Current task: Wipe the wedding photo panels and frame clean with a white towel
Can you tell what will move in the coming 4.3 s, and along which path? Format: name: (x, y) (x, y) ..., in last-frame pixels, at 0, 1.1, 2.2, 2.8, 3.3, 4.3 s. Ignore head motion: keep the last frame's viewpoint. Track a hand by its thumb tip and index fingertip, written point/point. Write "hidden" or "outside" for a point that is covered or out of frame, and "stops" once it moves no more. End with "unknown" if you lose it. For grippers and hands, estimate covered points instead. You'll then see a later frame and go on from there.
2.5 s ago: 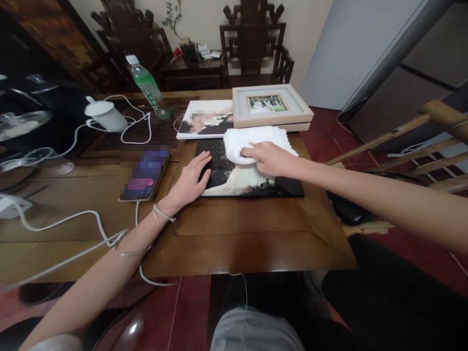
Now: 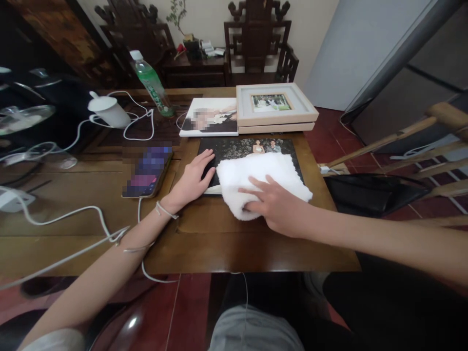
white towel: (261, 182) (255, 186) (261, 164) (263, 181) (262, 152) (267, 151)
right hand: (267, 206)/(241, 208) (261, 212)/(238, 214) (264, 182)/(243, 182) (267, 208)/(243, 207) (264, 172)/(241, 170) (270, 168)/(253, 170)

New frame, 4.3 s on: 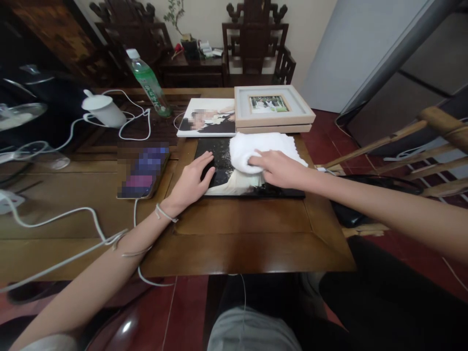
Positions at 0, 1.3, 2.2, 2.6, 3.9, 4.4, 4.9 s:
white towel: (265, 152) (289, 182) (295, 159) (300, 186) (284, 175) (276, 141) (275, 194)
right hand: (268, 169)/(251, 171) (299, 208)/(274, 209) (302, 180)/(283, 179) (308, 210)/(286, 211) (294, 196)/(274, 200) (281, 159)/(265, 161) (283, 219)/(257, 222)

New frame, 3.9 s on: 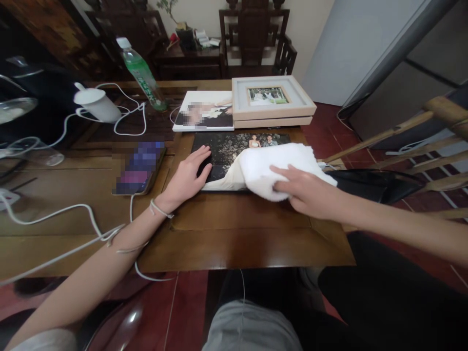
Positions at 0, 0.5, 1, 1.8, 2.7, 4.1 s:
white towel: (284, 170) (276, 135) (273, 189) (263, 165) (254, 147) (231, 183)
left hand: (212, 165)/(214, 153) (213, 165)/(214, 153) (213, 165)/(215, 153) (213, 165)/(215, 153) (213, 165)/(215, 153) (178, 145)/(193, 135)
right hand: (293, 191)/(273, 196) (280, 153)/(264, 155) (282, 214)/(256, 217) (268, 190)/(243, 188) (253, 169)/(232, 164) (241, 211)/(222, 220)

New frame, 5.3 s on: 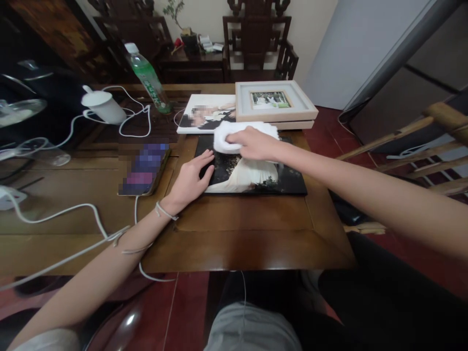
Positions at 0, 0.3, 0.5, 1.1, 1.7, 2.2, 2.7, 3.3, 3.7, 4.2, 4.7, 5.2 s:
white towel: (246, 137) (289, 141) (291, 172) (289, 140) (295, 192) (285, 143) (293, 173) (275, 147) (279, 165) (263, 162) (265, 164) (257, 163)
right hand: (245, 148)/(232, 153) (291, 161)/(274, 160) (295, 200)/(274, 201) (297, 157)/(281, 160) (307, 220)/(283, 225) (295, 161)/(278, 163) (302, 200)/(278, 201) (285, 165)/(266, 169) (285, 192)/(263, 193) (272, 182)/(249, 186) (271, 191)/(247, 191) (266, 183)/(242, 186)

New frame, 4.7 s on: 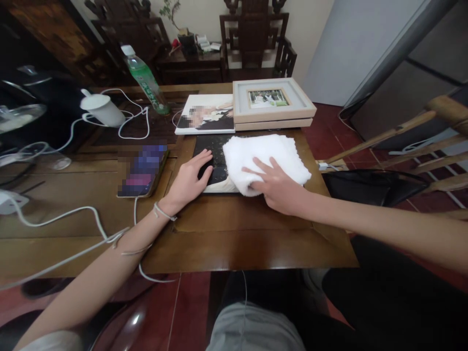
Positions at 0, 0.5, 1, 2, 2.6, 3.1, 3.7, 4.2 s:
white towel: (264, 163) (256, 162) (248, 158) (231, 154) (255, 154) (219, 138) (282, 136) (281, 178)
left hand: (213, 167)/(217, 158) (213, 167)/(217, 157) (212, 168)/(217, 156) (193, 154)/(200, 136) (210, 161)/(212, 151) (212, 167)/(217, 162) stops
right hand: (270, 190)/(246, 191) (264, 182)/(241, 186) (253, 184)/(228, 183) (236, 176)/(215, 180) (267, 170)/(249, 177) (213, 151)/(195, 151) (289, 154)/(279, 155) (295, 205)/(275, 210)

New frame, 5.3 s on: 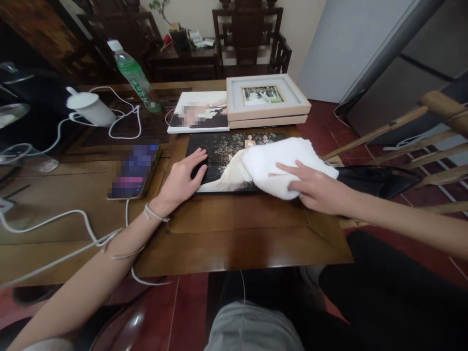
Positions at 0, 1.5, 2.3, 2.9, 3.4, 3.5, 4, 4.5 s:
white towel: (287, 167) (273, 142) (285, 185) (265, 160) (270, 178) (274, 167) (266, 150) (274, 172)
right hand: (304, 192)/(286, 198) (286, 162)/(279, 164) (303, 215)/(282, 223) (278, 184)/(257, 190) (287, 204)/(265, 211) (290, 192)/(269, 197) (270, 171)/(249, 172) (289, 197)/(268, 201)

